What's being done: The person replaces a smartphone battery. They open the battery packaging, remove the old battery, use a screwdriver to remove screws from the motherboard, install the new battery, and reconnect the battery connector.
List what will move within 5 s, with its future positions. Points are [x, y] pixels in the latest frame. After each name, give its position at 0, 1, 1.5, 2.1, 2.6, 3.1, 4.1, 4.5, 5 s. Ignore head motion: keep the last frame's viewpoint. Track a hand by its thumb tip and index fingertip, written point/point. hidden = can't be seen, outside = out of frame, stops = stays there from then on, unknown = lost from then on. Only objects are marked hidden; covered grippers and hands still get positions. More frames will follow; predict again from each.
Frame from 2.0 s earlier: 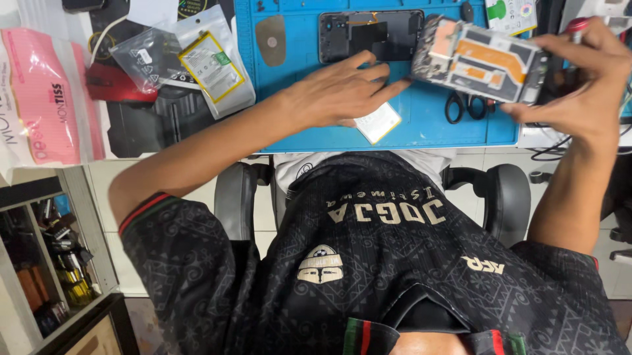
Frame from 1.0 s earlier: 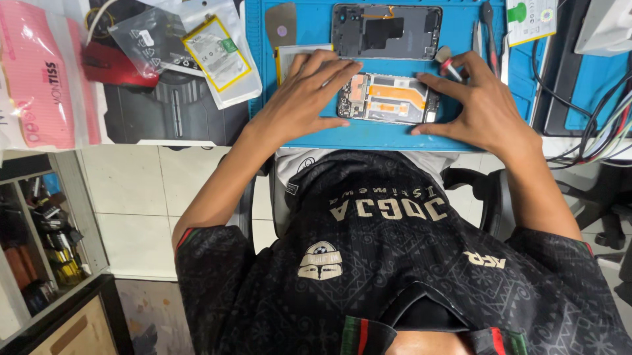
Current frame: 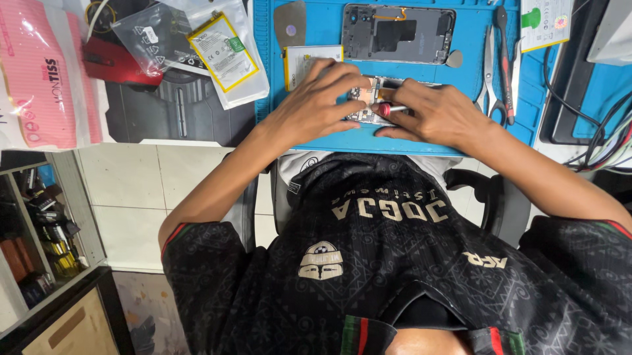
opened smartphone body: [395, 100] [400, 101] [403, 101] [404, 104] [408, 106] [408, 103] [380, 113] stops
white battery with yellow edges: [308, 61] [308, 61] [308, 61] [308, 61] [308, 61] [308, 61] [308, 61] [299, 73] [303, 80]
small red-capped screwdriver: [395, 108] [408, 111] [395, 102] [421, 104] [432, 127] [437, 117] [475, 67] [461, 63] [479, 66]
left hand: [356, 131]/[361, 108] [361, 124]/[365, 114] [360, 130]/[368, 117] [362, 130]/[369, 104] [362, 128]/[366, 98] [361, 127]/[365, 113] [316, 90]/[310, 40] [296, 104]/[300, 31] [303, 86]/[316, 33]
right hand: [381, 135]/[387, 111] [388, 132]/[390, 119] [389, 129]/[388, 120] [398, 134]/[403, 114] [420, 141]/[412, 131] [421, 136]/[425, 126] [479, 93]/[470, 76] [450, 87]/[457, 70] [364, 96]/[361, 67]

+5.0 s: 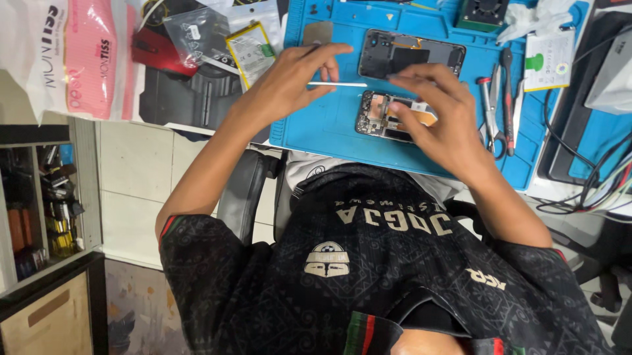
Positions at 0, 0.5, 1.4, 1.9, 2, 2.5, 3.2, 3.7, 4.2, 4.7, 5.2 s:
opened smartphone body: [400, 118] [408, 117] stops
white battery with yellow edges: [337, 84] [437, 105] [426, 118] [424, 123] [426, 121] [425, 117] stops
left hand: [333, 92]/[353, 46] [372, 144]/[403, 64] [373, 143]/[398, 90] [376, 121]/[401, 84] [386, 103]/[405, 83] [409, 98]/[411, 92] [408, 95]/[408, 91] [403, 130]/[413, 91] [398, 148]/[418, 98] [401, 141]/[410, 98] [402, 135]/[411, 99]
right hand: [391, 105]/[392, 78] [448, 100]/[448, 89] [436, 115]/[436, 101] [437, 124]/[438, 112] [437, 124]/[439, 108] [432, 125]/[445, 105] [440, 125]/[448, 113] [432, 139]/[439, 131] [422, 149]/[443, 111] [421, 143]/[440, 88] [421, 142]/[437, 88]

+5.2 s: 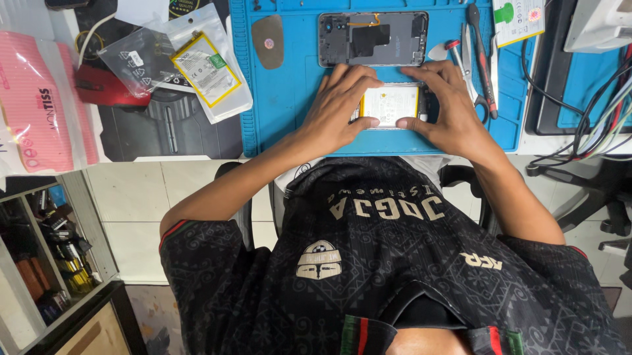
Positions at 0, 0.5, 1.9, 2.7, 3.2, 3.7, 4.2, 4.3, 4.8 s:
opened smartphone body: [383, 106] [381, 106] [381, 107] [381, 107] [379, 107] [381, 110] [376, 109] [377, 110] [396, 68]
white battery with yellow edges: [390, 106] [388, 106] [389, 108] [388, 107] [386, 107] [388, 110] [384, 109] [384, 110] [399, 88]
left hand: [376, 125]/[378, 86] [380, 123]/[383, 84] [371, 121]/[377, 91] [375, 121]/[380, 90] [374, 123]/[374, 93] [378, 124]/[371, 86] [343, 142]/[344, 85] [342, 138]/[344, 82] [370, 92]/[358, 15]
right hand: [397, 129]/[402, 71] [400, 125]/[401, 76] [413, 107]/[408, 92] [399, 129]/[407, 98] [399, 126]/[410, 91] [398, 134]/[409, 100] [376, 108]/[376, 65] [381, 100]/[374, 69] [421, 69]/[423, 55]

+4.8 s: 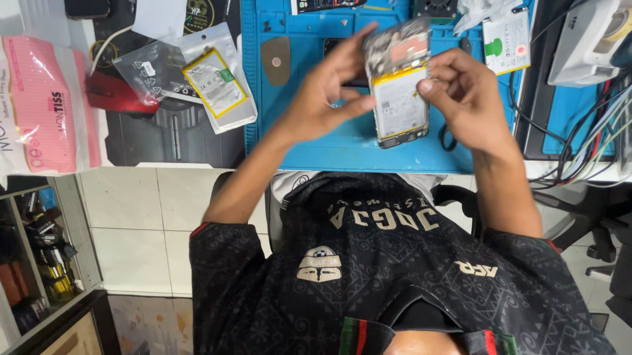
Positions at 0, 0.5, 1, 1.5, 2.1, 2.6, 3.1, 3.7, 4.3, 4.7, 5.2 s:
opened smartphone body: [399, 83] [410, 93] [404, 99] [380, 96] [371, 101] [372, 97] [375, 99] [374, 102] [374, 107] [372, 105] [379, 106]
white battery with yellow edges: [401, 102] [402, 118] [399, 124] [375, 117] [366, 114] [364, 114] [368, 118] [374, 121] [372, 127] [373, 126] [382, 129]
left hand: [375, 103]/[367, 33] [388, 110]/[392, 69] [384, 117]/[382, 82] [408, 95]/[372, 55] [404, 97]/[364, 59] [393, 96]/[364, 59] [395, 97]/[363, 56] [397, 103]/[362, 62] [394, 107]/[360, 68] [394, 100]/[365, 67] [398, 105]/[365, 64]
right hand: [422, 86]/[423, 73] [424, 93]/[457, 69] [437, 86]/[450, 83] [420, 93]/[426, 89] [406, 110]/[413, 98] [388, 115]/[401, 96] [400, 115]/[413, 98] [409, 101]/[423, 94] [406, 105]/[424, 90] [406, 104]/[415, 92] [412, 99]/[427, 88]

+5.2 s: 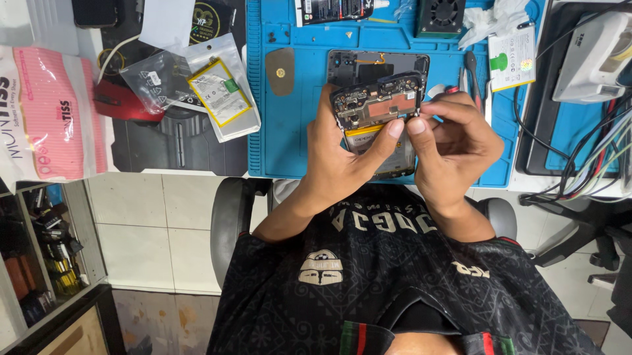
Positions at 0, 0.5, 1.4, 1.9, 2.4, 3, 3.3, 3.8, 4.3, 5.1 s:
opened smartphone body: [379, 126] [380, 126] [378, 126] [366, 115] [372, 91] [374, 90] [374, 90] [360, 101] [364, 100] [352, 110]
white battery with yellow edges: [382, 148] [383, 148] [382, 148] [375, 137] [377, 114] [379, 115] [378, 115] [370, 124] [372, 126] [364, 132]
left hand: [398, 126]/[367, 84] [400, 124]/[368, 90] [401, 125]/[369, 91] [378, 102]/[357, 83] [388, 122]/[360, 79] [386, 120]/[361, 76] [382, 120]/[361, 73] [372, 95]/[362, 72] [371, 99]/[360, 78] [364, 97]/[361, 78]
right hand: [413, 118]/[427, 108] [415, 120]/[429, 107] [413, 119]/[426, 111] [401, 136]/[415, 98] [398, 141]/[404, 122] [403, 140]/[408, 131] [400, 140]/[407, 130] [388, 148]/[399, 134] [394, 145]/[402, 134] [379, 151]/[388, 138]

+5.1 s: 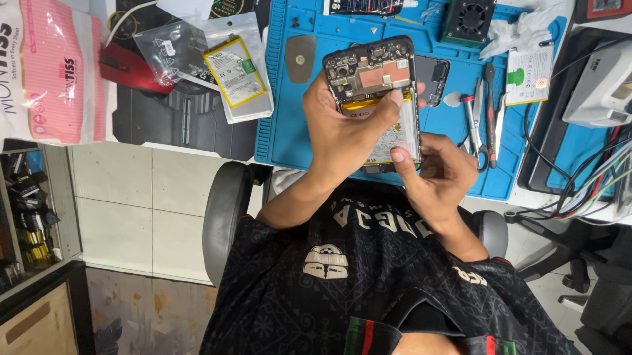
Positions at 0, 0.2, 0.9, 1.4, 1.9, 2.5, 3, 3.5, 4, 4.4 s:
opened smartphone body: [378, 105] [387, 108] [405, 111] [388, 93] [398, 98] [390, 129] [396, 125] stops
white battery with yellow edges: [387, 129] [394, 133] [408, 136] [398, 113] [411, 109] [399, 131] [405, 127] stops
left hand: [397, 92]/[397, 72] [408, 99]/[396, 73] [392, 114]/[388, 40] [383, 100]/[365, 22] [391, 114]/[372, 60] [367, 148]/[344, 104] [378, 150]/[382, 141] [378, 149]/[382, 141] [376, 151]/[387, 140] [398, 152]/[402, 139]
right hand: [397, 150]/[407, 139] [420, 143]/[447, 113] [440, 95]/[461, 64] [425, 125]/[442, 110] [449, 97]/[450, 101] [425, 111]/[426, 108] [406, 155]/[410, 142] [400, 151]/[406, 145] [400, 150]/[407, 145] [408, 153]/[420, 146]

